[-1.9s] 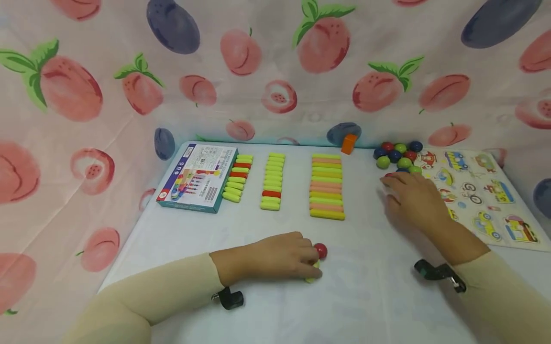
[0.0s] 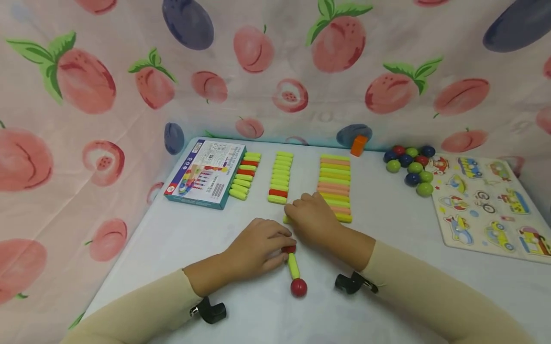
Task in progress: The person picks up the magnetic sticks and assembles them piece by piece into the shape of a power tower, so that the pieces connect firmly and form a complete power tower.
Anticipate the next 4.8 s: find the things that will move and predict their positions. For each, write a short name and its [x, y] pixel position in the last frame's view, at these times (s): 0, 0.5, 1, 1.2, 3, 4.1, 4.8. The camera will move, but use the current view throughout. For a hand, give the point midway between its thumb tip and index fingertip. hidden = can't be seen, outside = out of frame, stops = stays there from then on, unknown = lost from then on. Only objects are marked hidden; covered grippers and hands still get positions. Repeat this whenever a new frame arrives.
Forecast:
red magnetic ball: [289, 248] [282, 252] [294, 269] [301, 278] [281, 285] hidden [282, 282]
red magnetic ball: [299, 287] [317, 274] [316, 243] [315, 242] [288, 246] [294, 242] hidden
short lime magnetic stick: [294, 267] [299, 263] [309, 260] [308, 260] [284, 267] hidden hidden
short lime magnetic stick: [288, 220] [292, 244] [289, 257] [288, 263] [301, 283] [312, 282] [302, 279]
short lime magnetic stick: [277, 200] [277, 200] [277, 200] [280, 201] [303, 256] [309, 253] [309, 252]
green magnetic ball: [424, 189] [424, 189] [424, 189] [424, 189] [422, 189] [322, 275] [322, 280]
right hand: [293, 223] [297, 244] [316, 244] [315, 246] [420, 189] [319, 274] [318, 280]

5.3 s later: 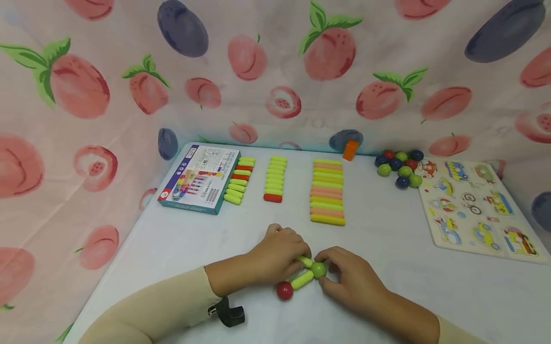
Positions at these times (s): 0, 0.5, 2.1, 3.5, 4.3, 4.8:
red magnetic ball: [285, 290] [295, 265] [339, 286] [340, 275] [325, 247] [316, 253]
red magnetic ball: hidden [304, 230] [298, 275] [304, 293] [342, 289] [345, 287]
short lime magnetic stick: hidden [299, 247] [318, 280] [323, 284] [332, 266] [329, 269]
short lime magnetic stick: [302, 279] [314, 261] [330, 265] [322, 261] [313, 262] [310, 270]
short lime magnetic stick: [306, 261] [317, 244] [312, 259] [305, 268] [321, 282] [324, 289]
green magnetic ball: [319, 269] [332, 257] [323, 246] [309, 250] [300, 279] [303, 293]
short red magnetic stick: [273, 198] [273, 198] [273, 198] [306, 285] [347, 281] [348, 280]
short lime magnetic stick: [274, 192] [274, 192] [274, 192] [311, 240] [303, 270] [305, 285]
short lime magnetic stick: [275, 186] [275, 186] [275, 186] [275, 186] [275, 186] [289, 211]
left hand: [307, 261] [287, 232] [292, 253] [313, 244] [286, 215] [292, 211]
right hand: [320, 270] [331, 259] [334, 245] [333, 275] [347, 281] [342, 288]

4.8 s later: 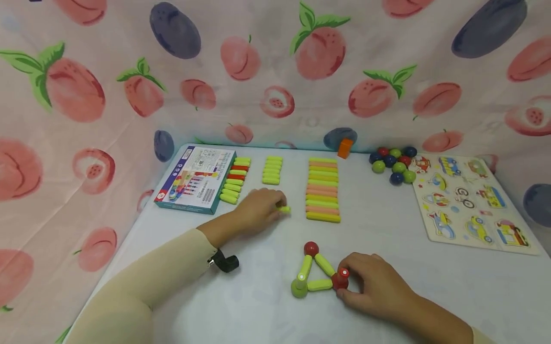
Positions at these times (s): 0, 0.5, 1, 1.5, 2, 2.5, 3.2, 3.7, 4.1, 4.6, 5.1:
red magnetic ball: [311, 249] [305, 252] [305, 254] [304, 254] [304, 253] [299, 227] [289, 232] [298, 265] stops
red magnetic ball: [340, 282] [338, 275] [338, 278] [339, 277] [341, 274] [330, 246] [325, 234] [302, 229] stops
short lime magnetic stick: [325, 265] [321, 263] [321, 264] [321, 264] [322, 263] [314, 236] [307, 233] [301, 241] stops
short lime magnetic stick: [306, 267] [303, 270] [303, 271] [303, 271] [305, 269] [299, 243] [296, 247] [317, 258] stops
short lime magnetic stick: [319, 285] [321, 283] [321, 285] [321, 284] [323, 284] [315, 253] [317, 248] [317, 240] stops
green magnetic ball: [299, 290] [302, 295] [302, 297] [302, 296] [304, 296] [298, 264] [306, 267] [333, 254] stops
short red magnetic stick: [343, 275] [341, 269] [342, 270] [342, 269] [343, 268] [334, 237] [327, 228] [305, 222] hidden hidden hidden
short lime magnetic stick: [300, 282] [303, 285] [303, 288] [304, 287] [307, 286] [299, 254] [307, 257] [335, 246] stops
short lime magnetic stick: [284, 209] [306, 241] [306, 243] [306, 245] [305, 246] [299, 219] [288, 224] hidden hidden hidden hidden
dark blue magnetic ball: [396, 179] [396, 179] [396, 178] [310, 232] [306, 234] [300, 207] [286, 213] [298, 254] stops
green magnetic ball: [409, 177] [409, 177] [409, 177] [409, 177] [399, 181] [390, 184] [330, 220] [307, 212] stops
green magnetic ball: [378, 166] [378, 166] [378, 166] [378, 166] [378, 166] [378, 166] [378, 166] [378, 166] [378, 166] [363, 193] [345, 226]
left hand: [288, 209] [307, 239] [307, 242] [307, 243] [305, 251] [299, 225] [293, 235] [297, 270] [292, 239] [306, 223] [306, 225]
right hand: [337, 284] [336, 277] [397, 180] [311, 230] [382, 174] [384, 185] [354, 218] [338, 259] [365, 201] [379, 168] [343, 221]

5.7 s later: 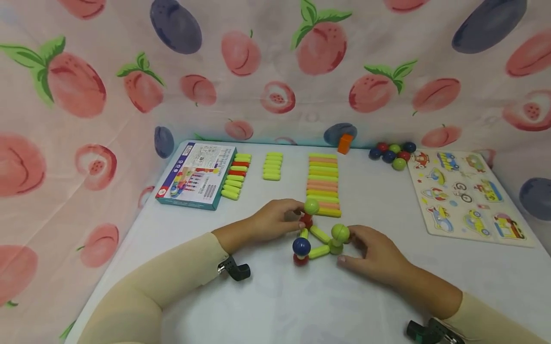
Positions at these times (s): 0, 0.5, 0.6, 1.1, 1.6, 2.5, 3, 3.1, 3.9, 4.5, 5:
red magnetic ball: [300, 259] [309, 262] [308, 262] [308, 262] [306, 261] [307, 260] [327, 269] [339, 265] [343, 263] [342, 267] [339, 263]
red magnetic ball: [306, 222] [301, 224] [300, 223] [300, 223] [301, 221] [303, 221] [297, 241] [300, 256] [304, 267] stops
short lime magnetic stick: [304, 233] [303, 239] [304, 238] [303, 238] [302, 236] [304, 235] [312, 254] [320, 261] stops
short lime magnetic stick: [319, 251] [325, 246] [325, 246] [325, 246] [324, 247] [325, 245] [329, 245] [330, 246] [329, 246] stops
short lime magnetic stick: [319, 234] [318, 231] [317, 231] [317, 231] [317, 231] [318, 231] [314, 237] [312, 245] hidden hidden hidden
green magnetic ball: [336, 247] [336, 238] [335, 237] [335, 238] [336, 241] [337, 240] [332, 231] [323, 228] [318, 231] stops
dark blue magnetic ball: [301, 247] [311, 250] [311, 250] [311, 250] [308, 249] [309, 248] [336, 258] [352, 253] [356, 250] [356, 254] [353, 253]
green magnetic ball: [312, 206] [305, 207] [305, 207] [304, 208] [306, 207] [306, 204] [297, 222] [299, 241] [303, 252] stops
green magnetic ball: [340, 233] [340, 224] [340, 224] [340, 224] [339, 231] [340, 228] [337, 218] [328, 215] [322, 218] stops
long yellow magnetic stick: [328, 213] [328, 213] [325, 211] [325, 219] [323, 216] [321, 219] [318, 225] [315, 231] [312, 238] stops
long pink magnetic stick: [329, 206] [329, 206] [329, 206] [329, 206] [329, 206] [329, 206] [329, 206] [329, 206] [347, 225] [333, 240] [332, 239]
left hand: [308, 219] [301, 221] [302, 221] [304, 224] [304, 222] [312, 215] [301, 241] [305, 258] [321, 226] [321, 227] [314, 229]
right hand: [341, 241] [340, 226] [339, 217] [340, 222] [328, 223] [338, 236] [338, 232] [329, 226] [351, 233] [336, 245] [340, 263]

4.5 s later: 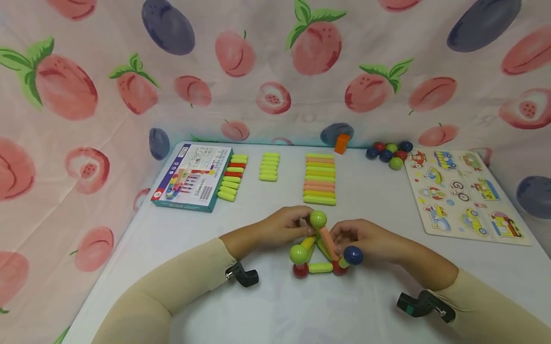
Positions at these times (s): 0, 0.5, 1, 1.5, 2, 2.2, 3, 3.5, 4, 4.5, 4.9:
red magnetic ball: [339, 269] [336, 265] [319, 226] [321, 225] [321, 225] [321, 226] [320, 223] [303, 225] [299, 226] stops
red magnetic ball: [300, 270] [299, 268] [337, 261] [338, 260] [337, 260] [336, 264] [334, 264] hidden hidden hidden hidden
short lime magnetic stick: [320, 268] [319, 265] [329, 241] [327, 239] [326, 239] [325, 240] [323, 240] [320, 227] stops
short lime magnetic stick: [324, 249] [322, 247] hidden hidden hidden hidden hidden [309, 242] stops
green magnetic ball: [315, 232] [314, 231] [299, 253] [299, 254] [298, 255] [297, 255] [296, 254] [318, 259] stops
short lime magnetic stick: [344, 263] [342, 261] [323, 217] [323, 216] [322, 217] [319, 217] [309, 217] [304, 217] stops
dark blue magnetic ball: [353, 255] [350, 254] [327, 205] [327, 206] [323, 206] [326, 209] [324, 211] [305, 206] [303, 207] stops
green magnetic ball: [298, 254] [296, 252] [346, 250] [346, 250] [347, 250] [345, 253] [343, 253] [350, 216] [347, 214] stops
green magnetic ball: [318, 220] [316, 217] [301, 236] [301, 237] [302, 238] [301, 239] [298, 239] [324, 244] stops
long yellow magnetic stick: [308, 243] [306, 240] [321, 250] [321, 251] [322, 251] [320, 253] [318, 253] [337, 231] stops
long pink magnetic stick: [329, 243] [328, 241] [313, 230] [313, 231] [313, 230] [314, 232] [311, 232] stops
long lime magnetic stick: [319, 201] [319, 201] [319, 201] [328, 215] [336, 229] [330, 231] [328, 233] [323, 219] stops
short lime magnetic stick: [268, 178] [268, 178] [268, 178] [268, 178] [268, 178] [268, 178] [268, 178] [268, 178] [271, 180] [324, 199] [328, 208]
left hand: [318, 228] [311, 230] [301, 251] [325, 215] [324, 218] [325, 220] [318, 223] [302, 223] [273, 180] [324, 199] [328, 209]
right hand: [333, 246] [337, 264] [326, 223] [334, 212] [339, 234] [334, 239] [335, 264] [338, 230] [340, 221] [342, 226] [345, 217]

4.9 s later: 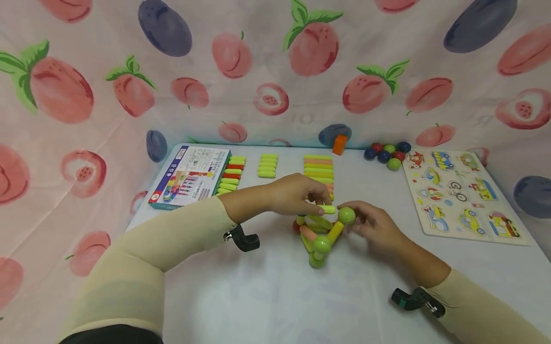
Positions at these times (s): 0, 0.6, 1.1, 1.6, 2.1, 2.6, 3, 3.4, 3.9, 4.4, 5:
red magnetic ball: [297, 226] [297, 226] [291, 234] [302, 241] [303, 241] [302, 241] [301, 242] [302, 241] [302, 242] [306, 243] [329, 240]
red magnetic ball: hidden hidden [323, 218] [296, 208] [296, 208] [295, 207] [295, 207] [296, 208] [296, 205] [295, 205] [293, 222]
short lime magnetic stick: [307, 243] [307, 243] [309, 242] [318, 231] [319, 232] [318, 231] [318, 231] [318, 231] [318, 232] [320, 231] hidden
green magnetic ball: [316, 261] [316, 261] [325, 249] [331, 223] [331, 223] [331, 223] [331, 223] [331, 222] [331, 221] [332, 219] hidden
short lime magnetic stick: [300, 220] [300, 220] [293, 227] [303, 234] [303, 235] [303, 234] [302, 235] [303, 234] [303, 235] [307, 236] [330, 233]
dark blue magnetic ball: [300, 210] [300, 209] [293, 215] [305, 224] [305, 223] [304, 224] [303, 223] [303, 223] [303, 224] [308, 224] [334, 223]
green magnetic ball: [346, 216] [346, 216] [327, 198] [300, 190] [300, 189] [300, 190] [300, 190] [300, 190] [300, 190] [298, 190] [295, 207]
green magnetic ball: [322, 246] [322, 246] [332, 236] [335, 204] [336, 204] [336, 203] [336, 204] [336, 204] [335, 204] [336, 202] [326, 189]
long yellow magnetic stick: [335, 231] [335, 231] [326, 217] [315, 205] [315, 205] [315, 205] [315, 206] [315, 207] [315, 206] [315, 206] hidden
long pink magnetic stick: [309, 234] [309, 234] [311, 233] [320, 222] [320, 221] [320, 221] [320, 222] [320, 221] [320, 222] [322, 220] [326, 205]
long lime magnetic stick: [319, 222] [319, 222] [308, 223] hidden hidden hidden hidden hidden hidden hidden [310, 225]
short lime magnetic stick: [326, 209] [321, 210] [311, 206] [302, 205] [302, 205] [302, 205] [302, 209] [302, 206] [301, 206] [303, 207] [314, 216]
short lime magnetic stick: [267, 175] [267, 175] [267, 175] [267, 175] [269, 180] [322, 190] [320, 198] [318, 197] [318, 197] [318, 196] [311, 197]
left hand: [327, 210] [305, 202] [296, 234] [290, 222] [269, 177] [318, 189] [319, 197] [298, 194] [298, 205] [298, 206] [297, 224]
right hand: [344, 218] [342, 242] [332, 253] [336, 222] [334, 223] [334, 223] [343, 213] [338, 222] [335, 223] [335, 219] [326, 204]

